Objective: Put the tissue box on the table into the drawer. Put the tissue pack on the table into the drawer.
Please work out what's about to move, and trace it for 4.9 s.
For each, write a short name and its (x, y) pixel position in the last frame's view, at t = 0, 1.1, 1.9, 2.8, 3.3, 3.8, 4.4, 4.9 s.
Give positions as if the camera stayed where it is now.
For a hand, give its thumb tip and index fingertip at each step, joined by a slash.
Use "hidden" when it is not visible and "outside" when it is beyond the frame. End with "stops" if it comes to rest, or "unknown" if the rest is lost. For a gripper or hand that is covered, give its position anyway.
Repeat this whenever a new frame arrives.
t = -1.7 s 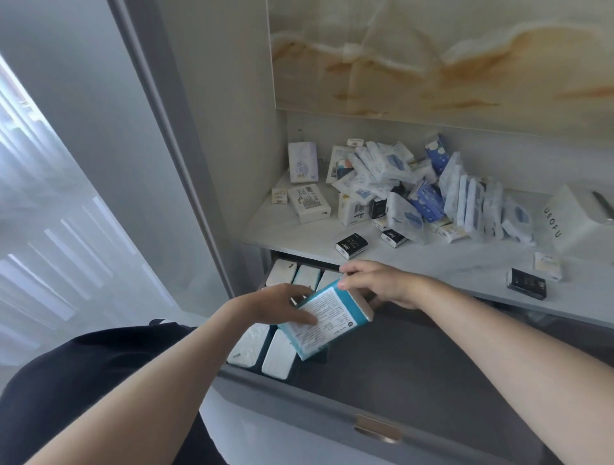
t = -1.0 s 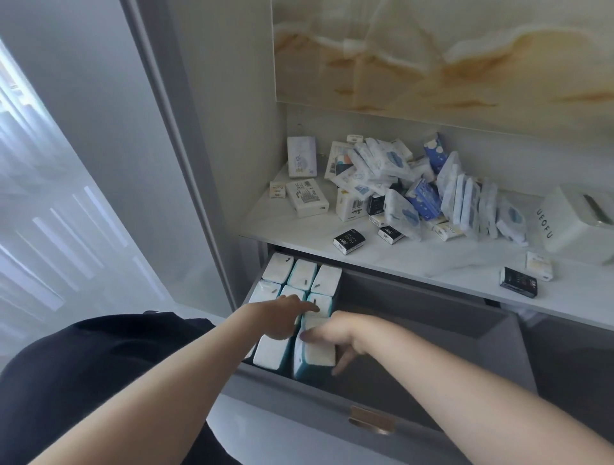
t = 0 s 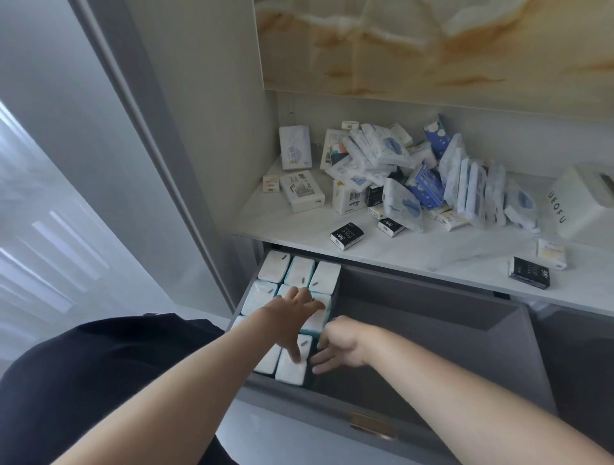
lavender and white tissue pack: (302, 190) (302, 190) (292, 189) (297, 205) (283, 223) (313, 305) (373, 357) (377, 366)
navy and white S.pure tissue pack: (347, 197) (347, 197) (347, 197) (330, 197) (332, 190) (369, 301) (426, 312) (403, 311)
flat cloud-print tissue pack: (387, 146) (387, 146) (387, 146) (387, 146) (387, 146) (387, 146) (387, 146) (354, 259)
left hand: (298, 358)/(321, 301) (307, 281)/(310, 260) (289, 220)/(291, 180) (297, 227)/(290, 198) (276, 206)/(284, 225) (303, 277)/(307, 306) (376, 344)/(368, 331) (386, 326)/(376, 282)
right hand: (325, 348)/(326, 330) (334, 265)/(325, 258) (304, 218)/(294, 193) (338, 183)/(325, 175) (341, 179)/(345, 163) (386, 287)/(382, 275) (439, 310)/(433, 290) (420, 314)/(408, 291)

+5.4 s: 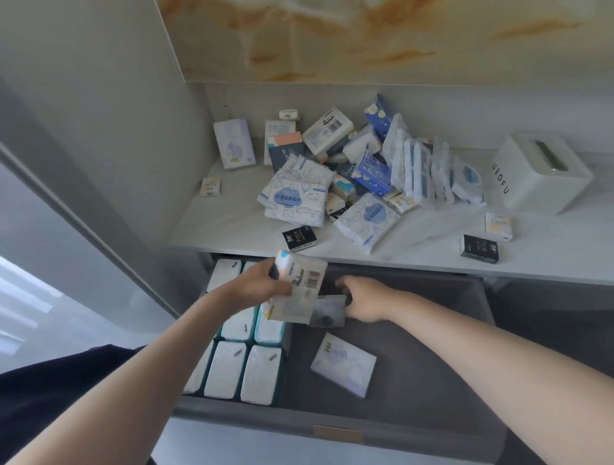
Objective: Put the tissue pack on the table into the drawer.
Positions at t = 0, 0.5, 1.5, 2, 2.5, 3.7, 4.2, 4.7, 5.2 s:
lavender and white tissue pack: (343, 364) (343, 364) (343, 364) (343, 364) (343, 367) (423, 308) (432, 303) stops
navy and white S.pure tissue pack: (296, 288) (297, 287) (329, 300) (319, 291) stops
flat cloud-print tissue pack: (327, 311) (325, 322) (398, 381) stops
left hand: (292, 294)/(286, 280) (293, 285)/(287, 264) (301, 307)/(315, 279) (308, 305)/(314, 286) (317, 307)/(323, 301) (424, 324)/(409, 306) (418, 314)/(411, 296) (318, 221)/(322, 218) (232, 164)/(225, 154)
right hand: (341, 312)/(335, 283) (339, 324)/(333, 320) (341, 312)/(338, 294) (327, 316)/(328, 305) (338, 363)/(350, 332) (456, 318)/(442, 302) (438, 312)/(425, 305) (334, 204)/(331, 209) (249, 161)/(250, 149)

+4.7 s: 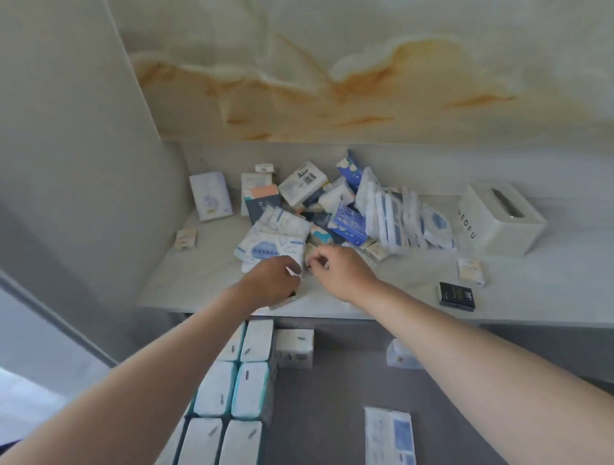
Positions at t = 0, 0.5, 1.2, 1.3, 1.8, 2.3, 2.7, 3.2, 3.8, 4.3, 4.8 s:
lavender and white tissue pack: (211, 195) (210, 195) (223, 202) (223, 204) (218, 198) (205, 191) (209, 260) (256, 315) (388, 384) (415, 382) (414, 367)
navy and white S.pure tissue pack: (262, 201) (262, 201) (262, 201) (262, 201) (251, 210) (231, 197) (231, 371) (217, 372) stops
left hand: (297, 278)/(301, 275) (209, 219)/(201, 208) (210, 195)/(201, 196) (214, 196)/(204, 201) (206, 204)/(201, 191) (180, 192)/(180, 174) (187, 249)/(185, 222) (232, 302)/(239, 280) (368, 387)/(384, 366) (409, 389)/(394, 367) (421, 382)/(399, 352)
right hand: (312, 261)/(310, 266) (226, 216)/(227, 203) (231, 209)/(219, 200) (240, 208)/(224, 200) (261, 216)/(251, 192) (230, 206)/(240, 175) (217, 358)/(228, 322) (291, 347)/(287, 309) (416, 386)/(410, 375) (452, 374)/(441, 362) (444, 368)/(433, 345)

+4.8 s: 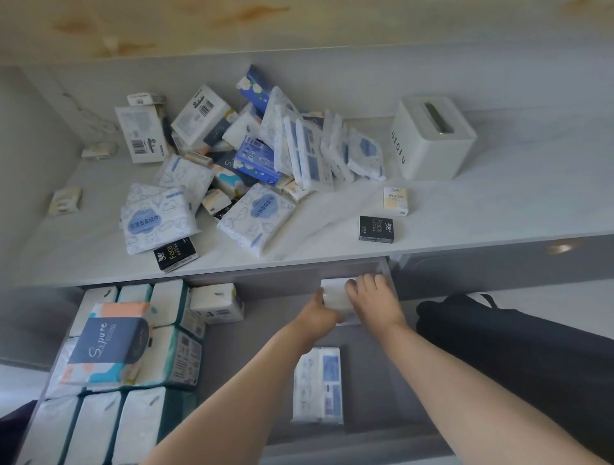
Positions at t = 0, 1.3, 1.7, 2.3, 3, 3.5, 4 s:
lavender and white tissue pack: (342, 305) (356, 306) stops
navy and white S.pure tissue pack: (108, 344) (108, 344) (115, 346) (165, 333) (217, 328) (210, 325) (196, 330)
left hand: (343, 319)/(327, 292) (248, 338)/(255, 333) (74, 330)/(77, 303) (142, 362)/(139, 302) (187, 349)/(204, 314) (190, 345)/(206, 317) (216, 270)/(229, 257)
right hand: (369, 302)/(359, 281) (259, 332)/(254, 334) (147, 350)/(144, 320) (179, 327)/(192, 305) (232, 338)/(233, 317) (222, 345)/(228, 297) (250, 243)/(237, 246)

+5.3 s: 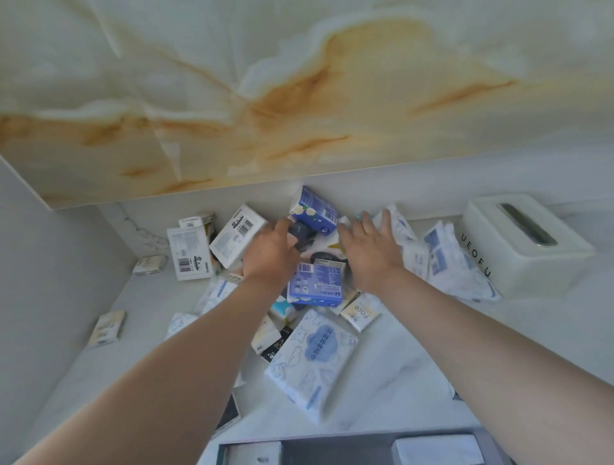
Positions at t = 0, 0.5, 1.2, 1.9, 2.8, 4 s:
navy and white S.pure tissue pack: (328, 251) (315, 242) outside outside stops
navy and white S.pure tissue pack: (298, 235) (259, 232) outside outside outside outside
bunch of flat white and blue tissue packs: (407, 247) (408, 259) (400, 274) stops
left hand: (290, 245)/(289, 223) (256, 244)/(239, 216) (100, 459)/(91, 413) outside outside outside/(232, 450)
right hand: (350, 267)/(346, 222) (333, 254)/(335, 224) (190, 461)/(204, 401) outside outside (249, 444)/(237, 434)

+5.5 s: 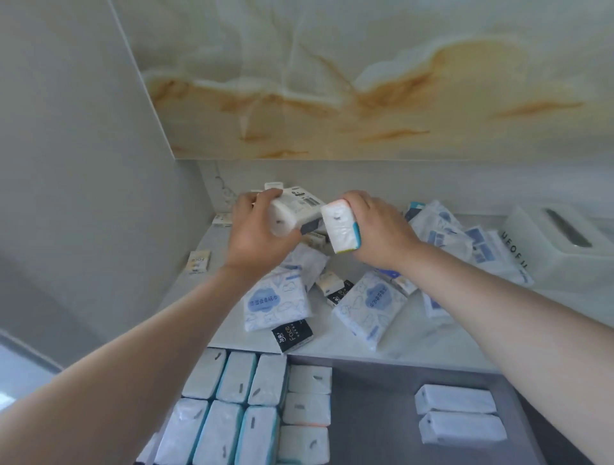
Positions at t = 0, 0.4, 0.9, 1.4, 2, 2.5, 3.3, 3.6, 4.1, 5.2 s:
navy and white S.pure tissue pack: (295, 211) (268, 341) outside (241, 436) (292, 380) outside outside outside outside outside
navy and white S.pure tissue pack: (341, 226) (337, 344) (352, 457) (299, 432) outside outside outside outside (303, 464) outside
left hand: (298, 228)/(280, 189) (271, 348)/(259, 286) outside/(316, 416) (236, 427)/(258, 370) (263, 341)/(272, 370) outside/(331, 445) (299, 461)/(324, 407) (303, 446)/(323, 398) (290, 402)/(306, 388) outside/(320, 455)
right hand: (348, 243)/(344, 203) (324, 361)/(335, 279) (359, 464)/(341, 378) (335, 448)/(273, 442) (303, 426)/(302, 378) outside outside outside outside outside

